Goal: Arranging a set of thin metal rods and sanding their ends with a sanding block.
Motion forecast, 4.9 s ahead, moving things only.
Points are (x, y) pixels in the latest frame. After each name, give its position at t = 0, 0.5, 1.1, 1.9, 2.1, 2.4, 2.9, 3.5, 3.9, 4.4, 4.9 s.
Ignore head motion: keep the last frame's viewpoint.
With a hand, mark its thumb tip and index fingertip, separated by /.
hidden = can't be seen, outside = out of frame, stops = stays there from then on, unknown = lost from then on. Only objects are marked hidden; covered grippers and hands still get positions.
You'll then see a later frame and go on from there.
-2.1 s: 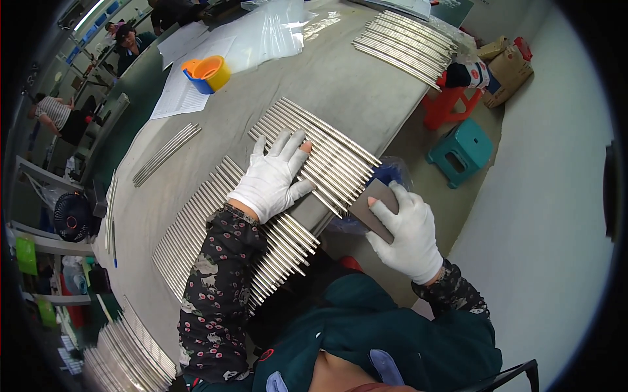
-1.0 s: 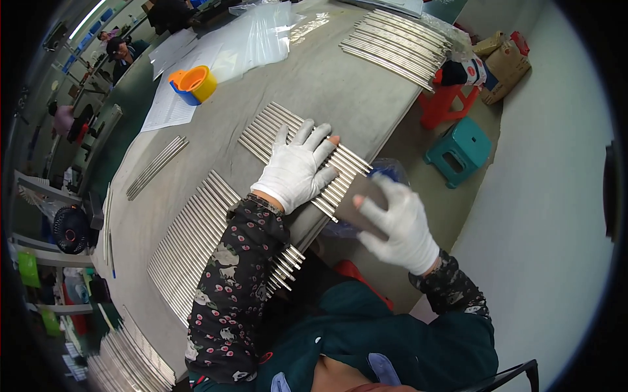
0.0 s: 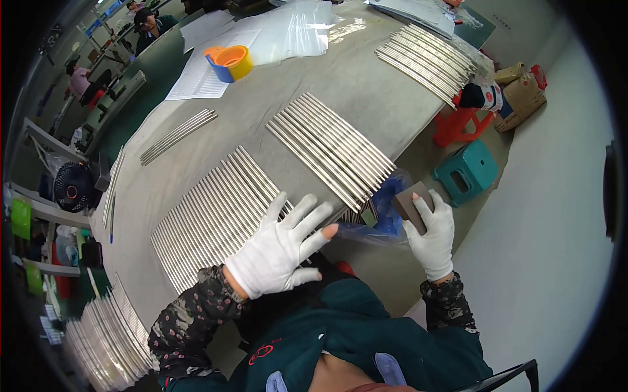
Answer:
brown sanding block: (414, 206) (393, 220) (378, 231) (355, 253) (348, 250) (351, 250) (367, 243) (359, 203) (324, 196) (295, 172) (316, 193)
set of thin metal rods: (253, 208) (248, 204) (253, 203) (275, 211) (275, 210) (275, 209) (272, 212) (270, 216) stops
left hand: (322, 281)/(337, 226) (324, 282)/(334, 233) (329, 256)/(347, 226) (258, 194)/(257, 163) (261, 194)/(256, 160) (260, 195)/(257, 161) (259, 193)/(255, 156) (268, 200)/(267, 164) (270, 198)/(271, 162) (276, 202)/(273, 165) (276, 200)/(272, 165)
right hand: (407, 226)/(416, 198) (387, 242)/(394, 212) (375, 252)/(378, 222) (354, 277)/(352, 245) (346, 273)/(345, 241) (349, 275)/(347, 242) (363, 271)/(363, 237) (355, 232)/(351, 199) (324, 221)/(319, 185) (297, 195)/(290, 160) (317, 212)/(307, 179)

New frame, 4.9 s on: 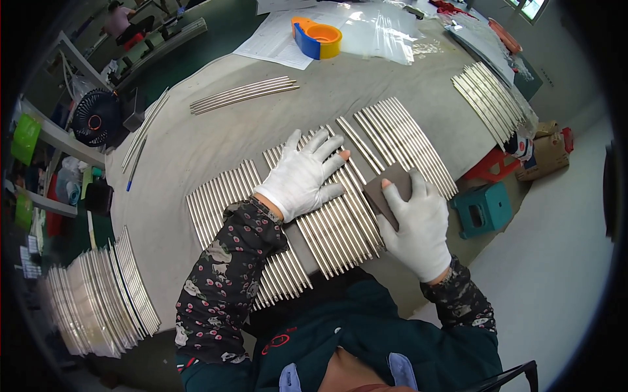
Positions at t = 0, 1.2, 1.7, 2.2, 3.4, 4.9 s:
brown sanding block: (389, 194) hidden (448, 215) (445, 216) (432, 193) (457, 121)
set of thin metal rods: (327, 207) (342, 201) (342, 199) (336, 203) stops
left hand: (338, 190)/(342, 153) (356, 173)/(359, 138) (358, 174)/(360, 138) (344, 182)/(352, 145) (349, 179)/(356, 143) (344, 169)/(353, 139)

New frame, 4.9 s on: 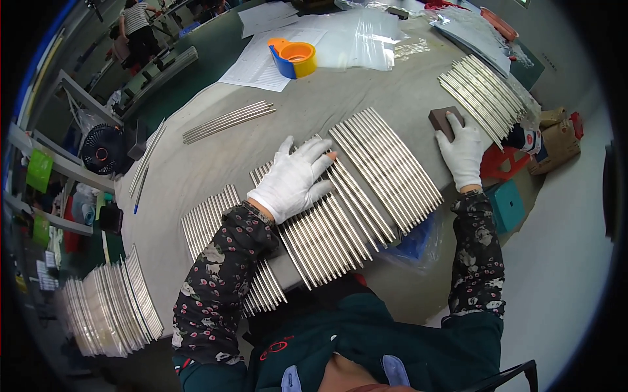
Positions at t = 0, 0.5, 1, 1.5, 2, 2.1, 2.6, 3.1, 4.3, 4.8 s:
brown sanding block: (446, 122) (443, 123) (444, 123) (443, 122) (443, 122) (444, 123) (445, 123) (443, 126) (357, 183) (357, 183)
thin metal rod: (359, 194) (356, 195) (360, 193) (359, 195) (350, 191) (349, 187) (350, 170) stops
left hand: (327, 185)/(334, 155) (325, 175)/(333, 158) (330, 174)/(326, 162) (327, 173)/(325, 163) (309, 168)/(309, 156) (307, 163)/(309, 154) (302, 115)/(297, 114) (301, 118)/(296, 123) (330, 131)/(331, 135) (331, 133)/(331, 136)
right hand: (440, 133)/(449, 113) (438, 133)/(448, 114) (438, 134)/(448, 115) (437, 133)/(448, 113) (437, 133)/(447, 113) (439, 133)/(449, 114) (438, 134)/(448, 115) (433, 138)/(447, 115) (355, 210)/(355, 173) (357, 207)/(354, 173)

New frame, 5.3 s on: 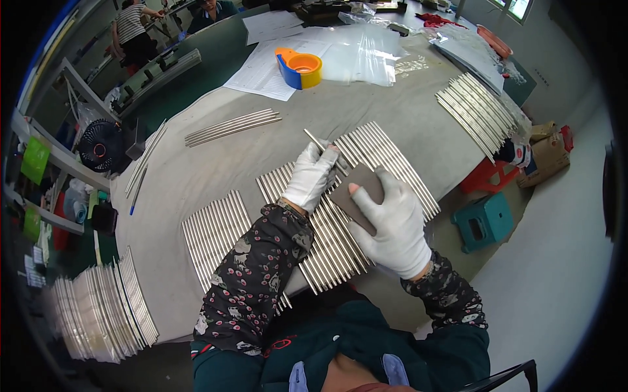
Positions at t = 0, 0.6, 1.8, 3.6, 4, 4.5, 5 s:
brown sanding block: (357, 196) (384, 174) (373, 200) (408, 186) (388, 202) (416, 196) (418, 187)
right hand: (355, 221)/(354, 188) (378, 194)/(384, 163) (370, 227)/(371, 192) (394, 214)/(400, 181) (381, 226)/(388, 194) (408, 217)/(418, 186) (411, 207)/(421, 177)

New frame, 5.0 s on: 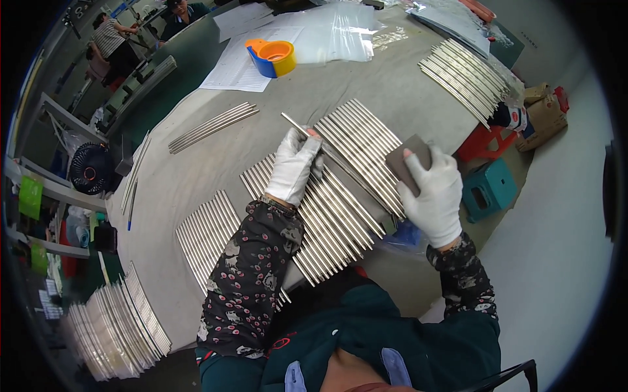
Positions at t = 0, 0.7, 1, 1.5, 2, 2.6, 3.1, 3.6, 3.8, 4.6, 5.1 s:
brown sanding block: (409, 163) (427, 183) (438, 188) (450, 187) (443, 184) (419, 175) (429, 182) (423, 187) (422, 187) (418, 173) (415, 170)
thin metal rod: (339, 163) (342, 165) (348, 174) (348, 177) hidden hidden hidden hidden hidden hidden hidden
thin metal rod: hidden hidden hidden hidden hidden hidden hidden (360, 176) (359, 174) (363, 160) (363, 161)
left hand: (317, 135)/(315, 136) (319, 138)/(281, 119) (315, 157)/(299, 132) (306, 150)/(307, 125) (343, 172)/(342, 139) (347, 174)/(344, 140) (331, 138)/(323, 116) (330, 132)/(322, 118) (326, 124)/(321, 116) (336, 126)/(331, 122) (340, 126)/(333, 123)
right hand: (404, 185)/(411, 152) (419, 206)/(428, 173) (429, 209)/(441, 175) (441, 208)/(454, 174) (434, 207)/(446, 170) (412, 200)/(421, 165) (418, 209)/(430, 170) (417, 216)/(423, 177) (416, 217)/(422, 176) (409, 200)/(421, 161) (406, 196)/(417, 159)

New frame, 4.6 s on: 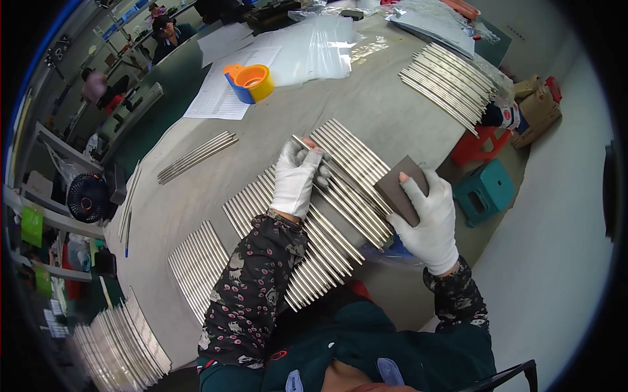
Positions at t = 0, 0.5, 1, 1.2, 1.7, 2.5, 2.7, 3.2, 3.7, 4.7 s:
brown sanding block: (402, 189) (399, 187) (353, 202) (381, 167) (391, 161) (366, 181) (389, 164) (392, 167) (384, 180) (374, 189)
right hand: (395, 217)/(404, 177) (392, 213)/(400, 175) (353, 231)/(351, 192) (376, 190)/(382, 155) (384, 182)/(388, 149) (364, 206)/(362, 171) (386, 186)/(390, 151) (391, 182)/(398, 150) (379, 202)/(382, 168) (373, 216)/(372, 181)

